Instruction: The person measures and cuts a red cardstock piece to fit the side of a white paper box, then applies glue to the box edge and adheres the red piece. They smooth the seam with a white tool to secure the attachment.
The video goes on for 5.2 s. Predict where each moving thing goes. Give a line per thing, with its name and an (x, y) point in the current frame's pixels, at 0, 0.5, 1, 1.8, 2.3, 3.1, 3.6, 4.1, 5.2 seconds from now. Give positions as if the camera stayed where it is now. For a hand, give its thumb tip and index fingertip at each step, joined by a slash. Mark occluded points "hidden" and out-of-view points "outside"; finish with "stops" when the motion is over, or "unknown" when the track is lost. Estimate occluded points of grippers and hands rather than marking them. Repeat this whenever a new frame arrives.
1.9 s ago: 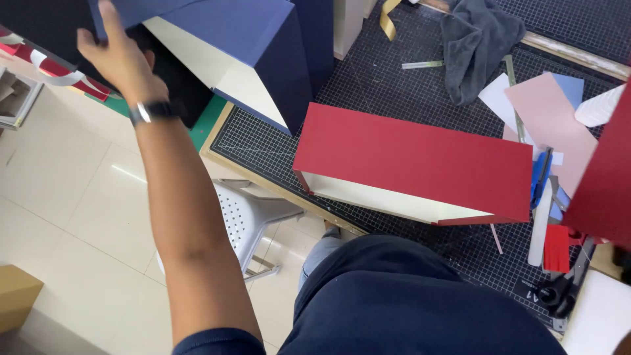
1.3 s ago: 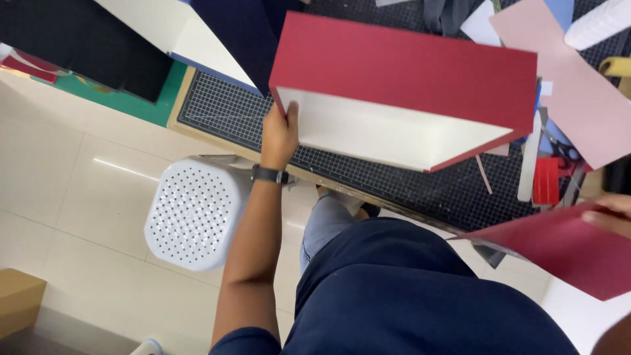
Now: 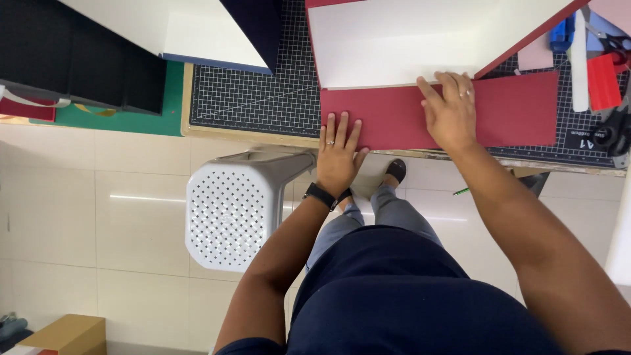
large black scissors: (616, 126) (616, 126) (616, 126) (616, 126) (616, 126) (616, 126) (616, 126) (616, 126) outside
red plastic scraper: (603, 82) (603, 82) (603, 82) (603, 82) (603, 82) (603, 82) (603, 82) (608, 75) (616, 79)
left hand: (368, 149)/(361, 120) (369, 147)/(360, 121) (367, 150)/(359, 123) (393, 142)/(392, 116) stops
right hand: (424, 100)/(419, 80) (421, 136)/(429, 112) (420, 138)/(429, 114) (422, 138)/(429, 113) (429, 137)/(440, 111) (431, 134)/(442, 111) (431, 135)/(443, 111) (578, 84)/(598, 70) (591, 134)/(607, 133)

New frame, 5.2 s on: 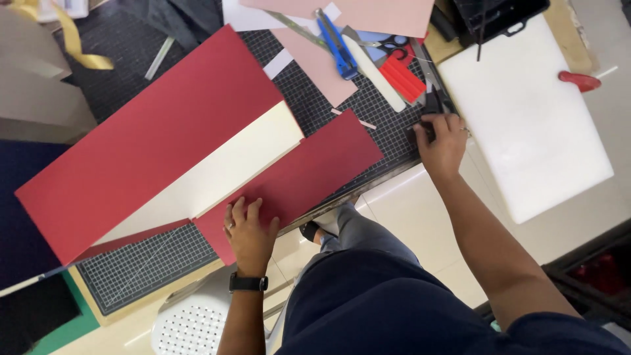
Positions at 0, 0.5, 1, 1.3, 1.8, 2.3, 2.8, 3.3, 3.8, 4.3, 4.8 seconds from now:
wide steel ruler: (430, 71) (430, 71) (372, 64) (379, 62) (379, 84) (379, 84) (395, 93) (389, 98) (379, 119) (336, 190) (321, 211)
large black scissors: (432, 106) (452, 111) (452, 111) (452, 111) (430, 94) (446, 107) (429, 85) stops
white bone folder: (375, 74) (377, 56) (421, 48) (438, 49) stops
red plastic scraper: (402, 78) (401, 56) (408, 62) (417, 57) stops
right hand: (417, 126)/(425, 122) (411, 67)/(409, 56) (401, 76)/(404, 58) (401, 85)/(409, 78) (411, 109)/(419, 91) (438, 132)/(443, 122) (438, 130)/(443, 125) (422, 155)/(431, 136) (413, 180)/(409, 171) (380, 238)/(376, 228) (371, 245)/(367, 234)

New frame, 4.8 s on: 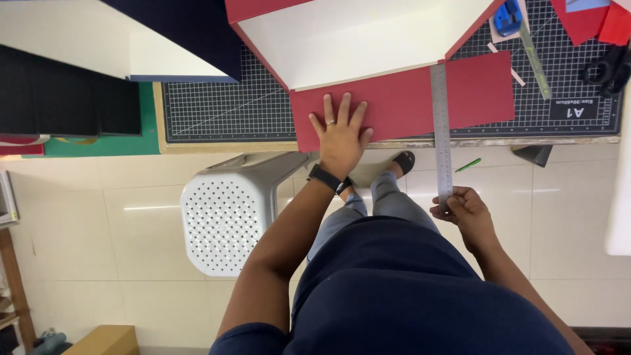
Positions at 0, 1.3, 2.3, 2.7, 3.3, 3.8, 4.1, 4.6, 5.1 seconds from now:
blue utility knife: (508, 17) (508, 17) (508, 17) (508, 17) (508, 17) outside outside (501, 74) (475, 95)
left hand: (370, 132)/(364, 104) (431, 121)/(437, 90) (434, 125)/(440, 88) stops
right hand: (452, 201)/(449, 191) (448, 198)/(448, 180) (450, 195)/(448, 179) (452, 196)/(450, 179) (475, 184)/(481, 168) (494, 12)/outside (512, 14)/outside (491, 92)/(498, 75) (465, 106)/(480, 100)

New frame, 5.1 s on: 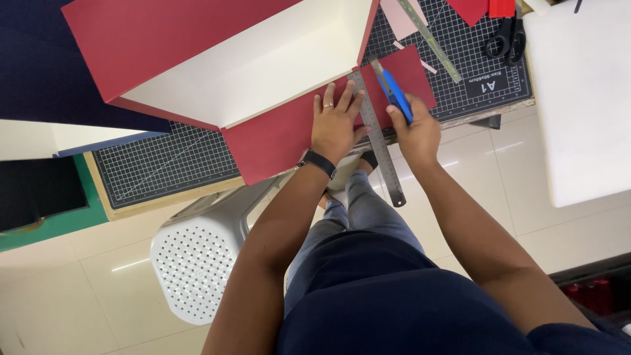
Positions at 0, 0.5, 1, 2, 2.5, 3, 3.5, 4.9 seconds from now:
blue utility knife: (393, 93) (397, 96) (399, 96) (399, 100) (399, 99) (399, 100) (379, 100) (379, 107)
right hand: (386, 106)/(399, 96) (391, 114)/(408, 88) (394, 117)/(410, 93) (394, 119)/(410, 95) (394, 119)/(410, 95) (393, 119)/(410, 96) (381, 123)/(385, 93) (384, 134)/(382, 102)

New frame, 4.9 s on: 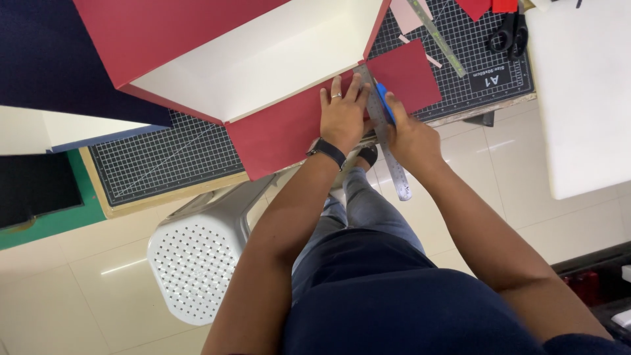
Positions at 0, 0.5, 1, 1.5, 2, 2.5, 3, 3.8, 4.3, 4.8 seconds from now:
long red cardstock piece: (315, 113) (315, 113) (315, 113) (315, 113) (315, 113) (315, 113) (311, 110) (322, 131) (295, 121) (288, 109)
small red cardstock offcut: hidden (403, 81) (398, 82) (412, 80) outside stops
wide steel ruler: (383, 132) (382, 132) (383, 135) (385, 137) (391, 130) (453, 24) outside outside stops
blue utility knife: (385, 102) (409, 164) (429, 68) (473, 47) (459, 103) (509, 52) (477, 6) (415, 35) stops
left hand: (374, 123)/(368, 86) (374, 122)/(368, 86) (374, 123)/(367, 86) (377, 122)/(368, 84) (379, 121)/(368, 85) (370, 142)/(358, 108) (259, 164)/(229, 167) (267, 179)/(255, 170) (256, 168)/(245, 156) (251, 161)/(230, 134)
right hand: (390, 128)/(388, 96) (412, 187)/(412, 156) (414, 93)/(440, 89) (440, 83)/(459, 72) (437, 121)/(447, 118) (480, 88)/(497, 80) (475, 5)/(473, 17) (421, 62)/(425, 61) (366, 121)/(367, 107) (364, 97)/(362, 94)

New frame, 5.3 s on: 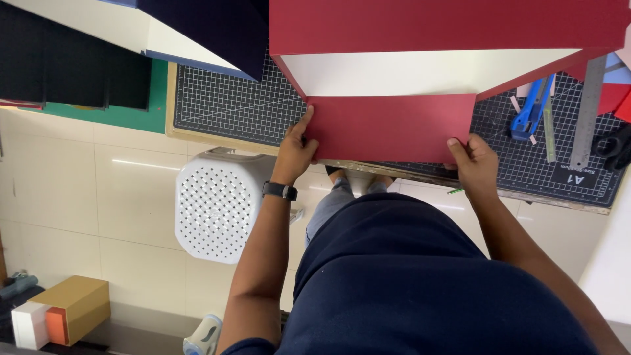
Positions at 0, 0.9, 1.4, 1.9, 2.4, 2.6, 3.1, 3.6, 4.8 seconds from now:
left hand: (312, 143)/(310, 108) (315, 128)/(308, 106) stops
right hand: (452, 141)/(453, 141) (447, 140)/(464, 102) (439, 143)/(462, 97) (437, 145)/(458, 97) (441, 142)/(463, 97) (443, 144)/(463, 100) (442, 144)/(463, 100) (442, 148)/(464, 106) (441, 143)/(462, 101)

